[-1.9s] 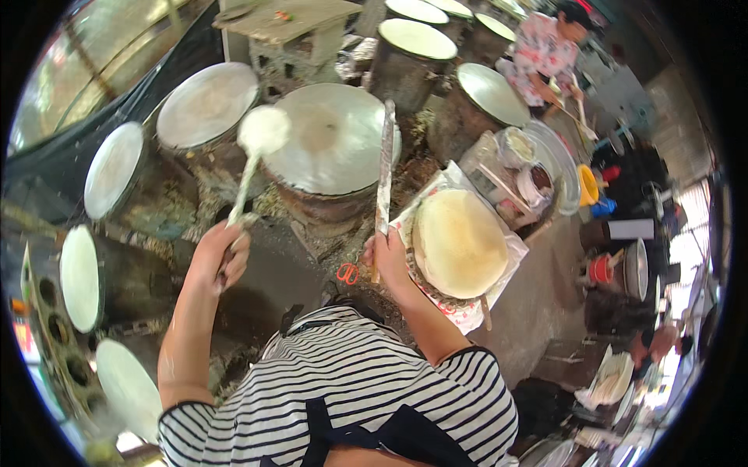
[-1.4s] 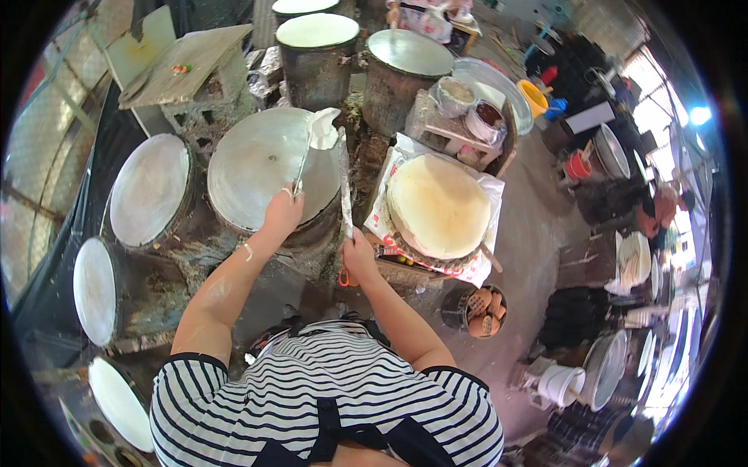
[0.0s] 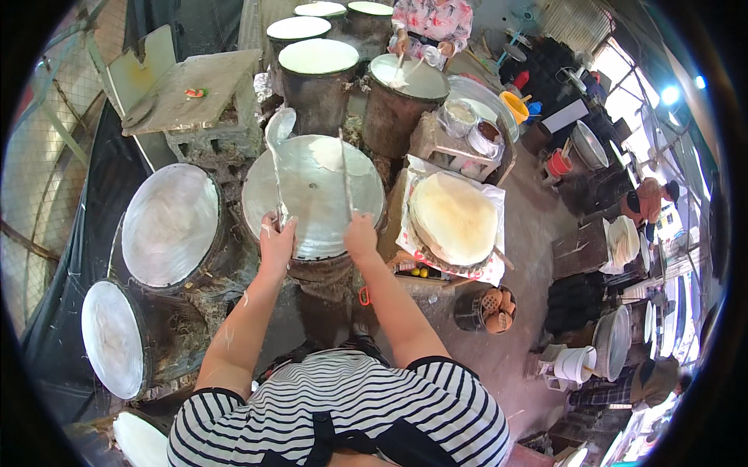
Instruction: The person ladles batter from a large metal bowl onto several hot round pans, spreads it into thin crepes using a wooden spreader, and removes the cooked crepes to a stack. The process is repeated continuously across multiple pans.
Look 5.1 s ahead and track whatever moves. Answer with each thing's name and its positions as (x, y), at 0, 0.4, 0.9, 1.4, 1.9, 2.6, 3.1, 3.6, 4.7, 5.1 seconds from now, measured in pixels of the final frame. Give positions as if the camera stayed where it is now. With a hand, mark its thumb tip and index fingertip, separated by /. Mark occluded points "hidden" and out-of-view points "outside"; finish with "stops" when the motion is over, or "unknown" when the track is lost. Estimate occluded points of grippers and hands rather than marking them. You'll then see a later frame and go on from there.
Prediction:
long-handled metal ladle: (276, 161) (252, 174) (248, 185) (240, 194) (233, 202) (226, 215) (217, 233) (199, 254) (242, 248) (266, 245)
long flat wooden spreader: (347, 187) (332, 179) (313, 184) (303, 187) (301, 197) (292, 177) (324, 214) (282, 266) (306, 262) (340, 252)
left hand: (293, 220)/(283, 215) (270, 228)/(274, 228) (262, 238)/(268, 249) (263, 245)/(269, 255) (262, 255)/(269, 264) (257, 264)/(266, 273) (244, 284)/(252, 292) (215, 306)/(223, 320) (251, 301)/(255, 312) (274, 298)/(282, 309)
right hand: (352, 224)/(353, 216) (343, 218)/(344, 210) (330, 217)/(329, 209) (333, 216)/(329, 208) (340, 215)/(332, 208) (339, 186)/(329, 182) (369, 235)/(368, 228) (277, 294)/(270, 305) (316, 285)/(309, 300) (349, 273)/(342, 294)

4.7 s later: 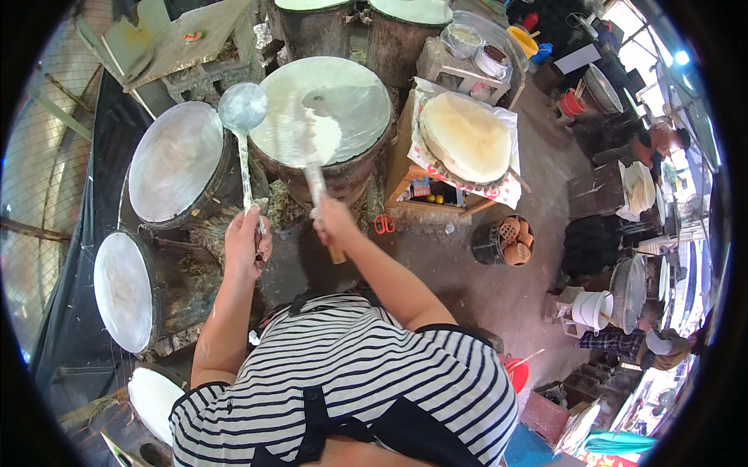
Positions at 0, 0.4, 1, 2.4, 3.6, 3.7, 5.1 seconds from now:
long-handled metal ladle: (243, 152) (268, 144) (301, 123) (279, 116) (277, 129) (275, 130) (270, 127)
long flat wooden spreader: (313, 173) (348, 161) (331, 168) (378, 85) (341, 101) (347, 101) (322, 143)
left hand: (254, 207)/(259, 219) (278, 199)/(286, 211) (309, 175)/(320, 193) (292, 163)/(303, 177) (288, 176)/(292, 188) (286, 176)/(291, 188) (258, 141)/(265, 148)
right hand: (325, 196)/(317, 213) (358, 183)/(352, 205) (358, 193)/(359, 200) (391, 128)/(391, 115) (370, 136)/(364, 121) (372, 135)/(367, 121) (321, 173)/(325, 160)

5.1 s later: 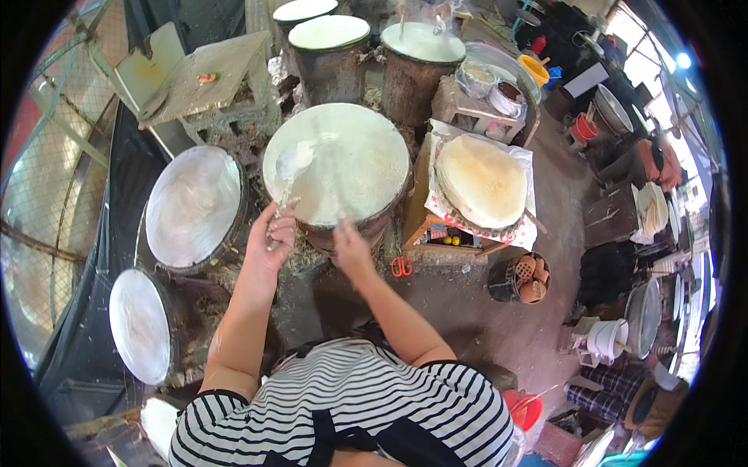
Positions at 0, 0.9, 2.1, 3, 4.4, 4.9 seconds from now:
long-handled metal ladle: (288, 187) (235, 236) (446, 448) outside outside outside
long flat wooden spreader: (340, 198) (303, 242) outside outside outside outside
left hand: (276, 201)/(283, 209) (262, 304)/(275, 283) (446, 430)/(451, 426) outside (524, 458)/(524, 455) (494, 459)/(492, 457)
right hand: (339, 230)/(343, 215) (341, 257)/(322, 251) (400, 464)/(398, 462) outside outside outside

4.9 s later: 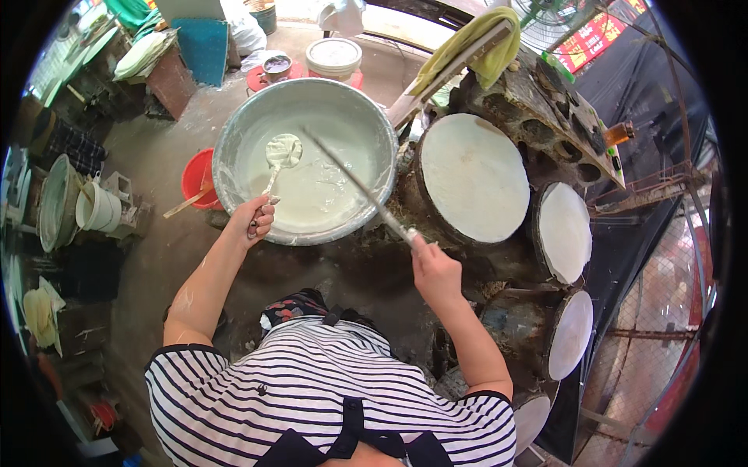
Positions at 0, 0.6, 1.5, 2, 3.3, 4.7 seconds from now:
long-handled metal ladle: (273, 177) (298, 144) (535, 454) (503, 455) (539, 450) (562, 425)
long flat wooden spreader: (369, 196) (381, 209) (468, 456) (470, 449) (485, 452) (503, 441)
left hand: (266, 196)/(269, 204) (269, 179)/(274, 189) (532, 443)/(528, 440) (502, 433)/(506, 435) (528, 436)/(536, 437) (551, 414)/(548, 413)
right hand: (417, 253)/(416, 235) (385, 260)/(385, 258) (456, 445)/(456, 443) (468, 431)/(468, 431) (480, 437)/(479, 439) (494, 430)/(492, 435)

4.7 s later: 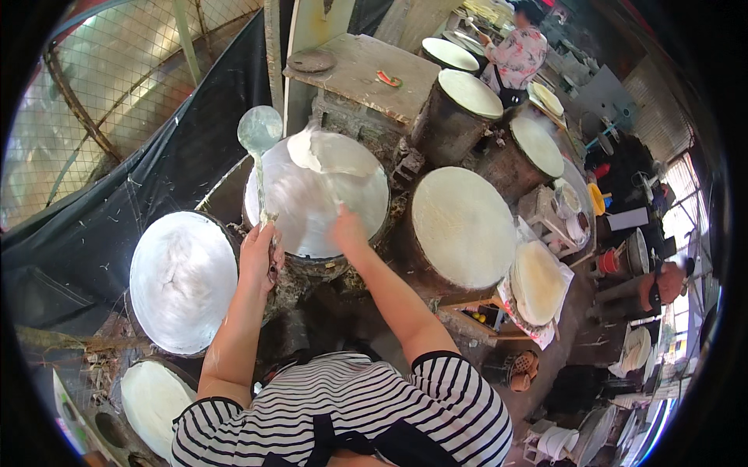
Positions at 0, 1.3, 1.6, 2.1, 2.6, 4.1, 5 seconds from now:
long-handled metal ladle: (259, 173) (241, 192) (231, 200) (226, 205) (220, 236) (227, 241) (271, 242)
long flat wooden spreader: (333, 187) (330, 160) (313, 192) (311, 177) (303, 184) (277, 266) (337, 261)
left hand: (272, 224)/(274, 228) (266, 245)/(269, 251) (256, 250)/(259, 258) (248, 254)/(256, 266) (248, 286)/(258, 296) (235, 294)/(241, 304) (280, 293)/(290, 294)
right hand: (340, 221)/(342, 209) (355, 194)/(349, 184) (354, 210)/(346, 202) (358, 181)/(346, 176) (351, 174)/(339, 175) (279, 286)/(276, 301) (345, 274)/(341, 296)

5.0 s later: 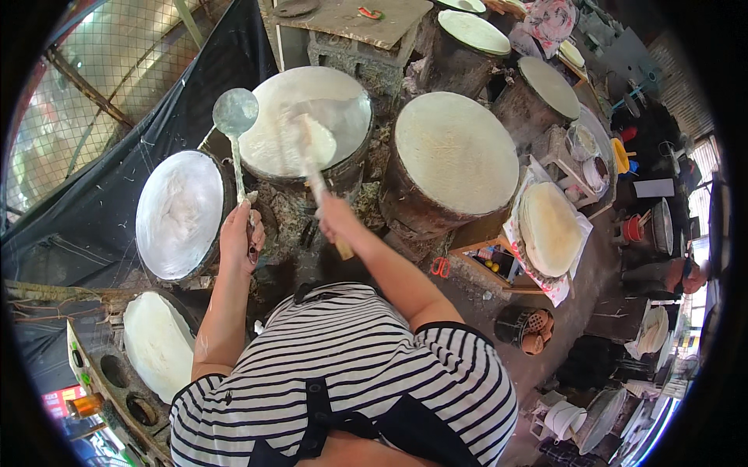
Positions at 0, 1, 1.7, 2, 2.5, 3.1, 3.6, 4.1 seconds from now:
long-handled metal ladle: (236, 153) (228, 152) (201, 170) (218, 161) (229, 152) (244, 144) (245, 142) (274, 123)
long flat wooden spreader: (316, 181) (328, 162) (356, 94) (366, 115) (337, 115) (339, 114) (347, 128) (307, 171)
left hand: (245, 202)/(255, 203) (237, 199)/(247, 198) (209, 212)/(217, 219) (220, 202)/(228, 215) (231, 197)/(237, 208) (244, 191)/(248, 202) (251, 187)/(258, 194) (268, 166)/(264, 156)
right hand: (323, 193)/(320, 217) (354, 192)/(360, 201) (370, 143)/(375, 128) (366, 152)/(373, 138) (371, 141)/(367, 132) (351, 154)/(353, 136) (360, 167)/(361, 149) (296, 203)/(305, 189)

